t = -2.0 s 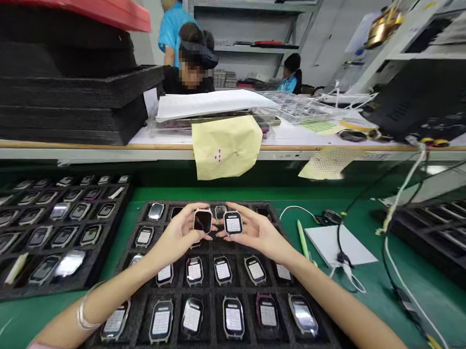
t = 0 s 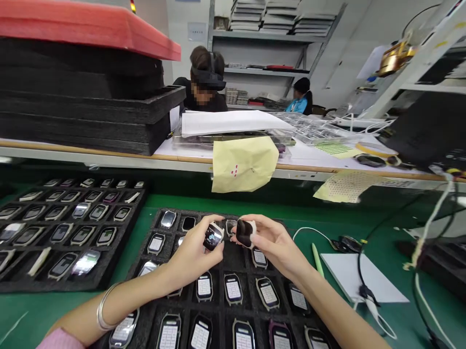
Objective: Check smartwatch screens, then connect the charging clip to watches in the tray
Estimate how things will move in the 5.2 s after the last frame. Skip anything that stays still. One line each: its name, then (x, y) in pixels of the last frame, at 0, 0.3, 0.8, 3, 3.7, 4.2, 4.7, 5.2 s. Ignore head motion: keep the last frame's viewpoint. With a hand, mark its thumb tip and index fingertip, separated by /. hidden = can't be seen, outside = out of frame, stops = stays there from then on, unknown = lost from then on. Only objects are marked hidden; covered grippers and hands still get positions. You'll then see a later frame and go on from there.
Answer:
silver smartwatch: (213, 236) (214, 240) (213, 248) (206, 237) (214, 236) (216, 239) (223, 252) (227, 250)
silver smartwatch: (245, 233) (244, 243) (258, 255) (245, 237) (245, 238) (245, 241) (282, 257) (281, 264)
left hand: (221, 243)/(225, 220) (222, 247)/(223, 217) (223, 254)/(225, 225) (223, 246)/(215, 224) (217, 244)/(223, 221) (220, 246)/(225, 224) (233, 252)/(233, 239) (240, 267)/(238, 238)
right hand: (249, 236)/(241, 218) (256, 244)/(239, 227) (273, 254)/(247, 236) (257, 239)/(241, 226) (250, 238)/(239, 216) (247, 249)/(238, 219) (278, 265)/(272, 246) (284, 249)/(276, 236)

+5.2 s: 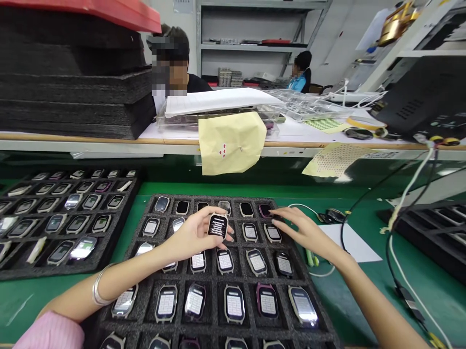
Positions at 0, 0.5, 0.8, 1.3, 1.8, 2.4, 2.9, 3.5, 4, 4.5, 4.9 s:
silver smartwatch: (218, 225) (223, 220) (226, 234) stops
purple smartwatch: (266, 209) (264, 208) (268, 207) (297, 218) (302, 198) (253, 193) (258, 207) (256, 217) (262, 202) (255, 209) (251, 210)
silver smartwatch: (246, 208) (246, 208) (246, 208) (248, 209) (250, 210) (216, 206) (215, 212) (213, 216) (207, 211) (211, 214) (208, 209)
left hand: (229, 237)/(228, 213) (235, 235)/(231, 207) (234, 245)/(234, 227) (255, 215)/(246, 211) (262, 218)/(256, 209) (230, 206)/(228, 196) (225, 217)/(227, 195) (220, 222)/(228, 202) (216, 215)/(222, 196) (218, 218)/(227, 201) (216, 215)/(224, 198)
right hand: (274, 222)/(267, 212) (262, 209)/(261, 205) (267, 209)/(269, 210) (299, 215)/(286, 206) (308, 198)/(290, 189) (259, 190)/(249, 178) (268, 208)/(251, 194) (267, 221)/(251, 204) (272, 203)/(258, 187) (263, 211)/(250, 195) (258, 213)/(247, 196)

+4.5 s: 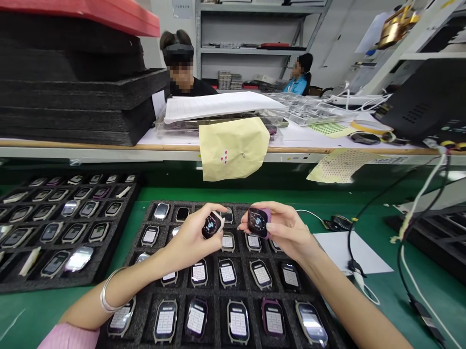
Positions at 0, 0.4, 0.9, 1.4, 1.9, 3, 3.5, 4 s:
purple smartwatch: (258, 222) (254, 223) (251, 217) (242, 216) (248, 221) (268, 213) (273, 218) (273, 218)
silver smartwatch: (212, 225) (209, 220) (209, 218) (207, 219) (211, 226) (233, 228) (248, 211) (204, 201)
left hand: (219, 229)/(228, 211) (217, 226)/(225, 208) (218, 225)/(224, 204) (209, 218)/(214, 205) (211, 229)/(218, 210) (246, 231)/(241, 215) (254, 224)/(250, 202) (218, 202)/(209, 191)
right hand: (267, 224)/(254, 205) (262, 226)/(250, 207) (256, 215)/(247, 201) (248, 211)/(235, 197) (251, 217)/(240, 199) (265, 221)/(262, 206) (278, 219)/(271, 209) (218, 212)/(222, 212)

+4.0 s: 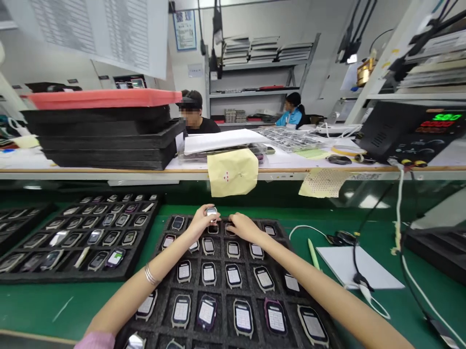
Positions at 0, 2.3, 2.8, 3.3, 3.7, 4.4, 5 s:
silver smartwatch: (211, 211) hidden hidden (207, 212) (206, 220) (211, 219) (211, 221)
silver smartwatch: hidden hidden hidden (236, 210) (235, 216) (235, 220) (233, 223)

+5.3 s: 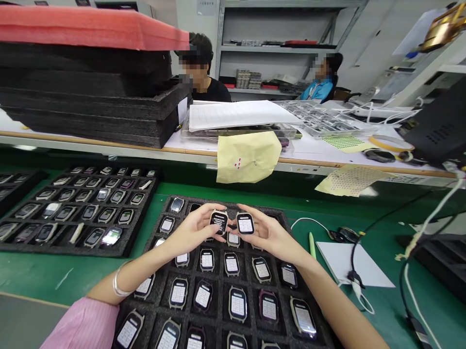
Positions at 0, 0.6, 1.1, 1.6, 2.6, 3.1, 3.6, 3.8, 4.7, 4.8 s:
silver smartwatch: (218, 222) (222, 223) (228, 210) (233, 215) hidden hidden hidden hidden hidden hidden
silver smartwatch: (245, 223) (248, 211) (251, 216) (251, 216) hidden hidden hidden hidden hidden hidden
silver smartwatch: (194, 208) (194, 208) (194, 208) (194, 208) hidden hidden (212, 222) (209, 217) (207, 221) (205, 218)
silver smartwatch: hidden hidden hidden hidden (238, 214) (242, 216) (246, 220) (246, 214) (237, 221) (238, 220)
left hand: (223, 223)/(226, 209) (229, 221)/(230, 209) (237, 223)/(235, 198) (233, 224)/(231, 208) unknown
right hand: (243, 235)/(237, 204) (246, 216)/(245, 203) (251, 223)/(248, 212) (247, 218)/(245, 209) (237, 222)/(232, 212) unknown

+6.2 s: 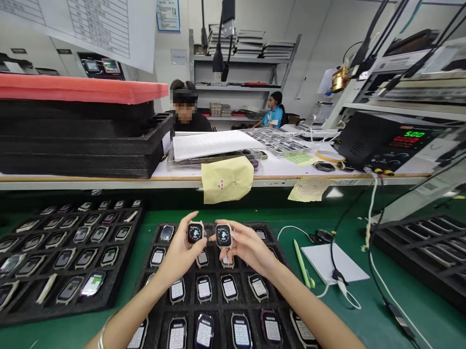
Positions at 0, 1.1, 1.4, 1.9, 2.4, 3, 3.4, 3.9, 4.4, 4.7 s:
silver smartwatch: (195, 232) (196, 240) (180, 240) (176, 237) (152, 218) (151, 224) (153, 229) (175, 238) (191, 244) (189, 245)
silver smartwatch: (224, 235) (220, 241) (216, 244) (214, 235) (196, 227) (204, 236) stops
silver smartwatch: (167, 233) (167, 233) hidden hidden hidden hidden (166, 231) (232, 239) (238, 242) (226, 244)
left hand: (205, 235)/(199, 213) (200, 244)/(201, 228) (186, 240)/(187, 228) (184, 238)/(184, 226) (162, 225)/(160, 203) (157, 218)/(159, 208) (159, 224)/(161, 212) (183, 233)/(182, 222) (197, 240)/(199, 229) (195, 242)/(198, 230)
right hand: (231, 232)/(217, 221) (222, 239)/(214, 223) (223, 237)/(211, 225) (212, 245)/(210, 219) (190, 230)/(188, 223) (161, 236)/(163, 232) (155, 243)/(161, 238) (234, 231)/(225, 217) (246, 238)/(232, 224) (238, 241)/(223, 227)

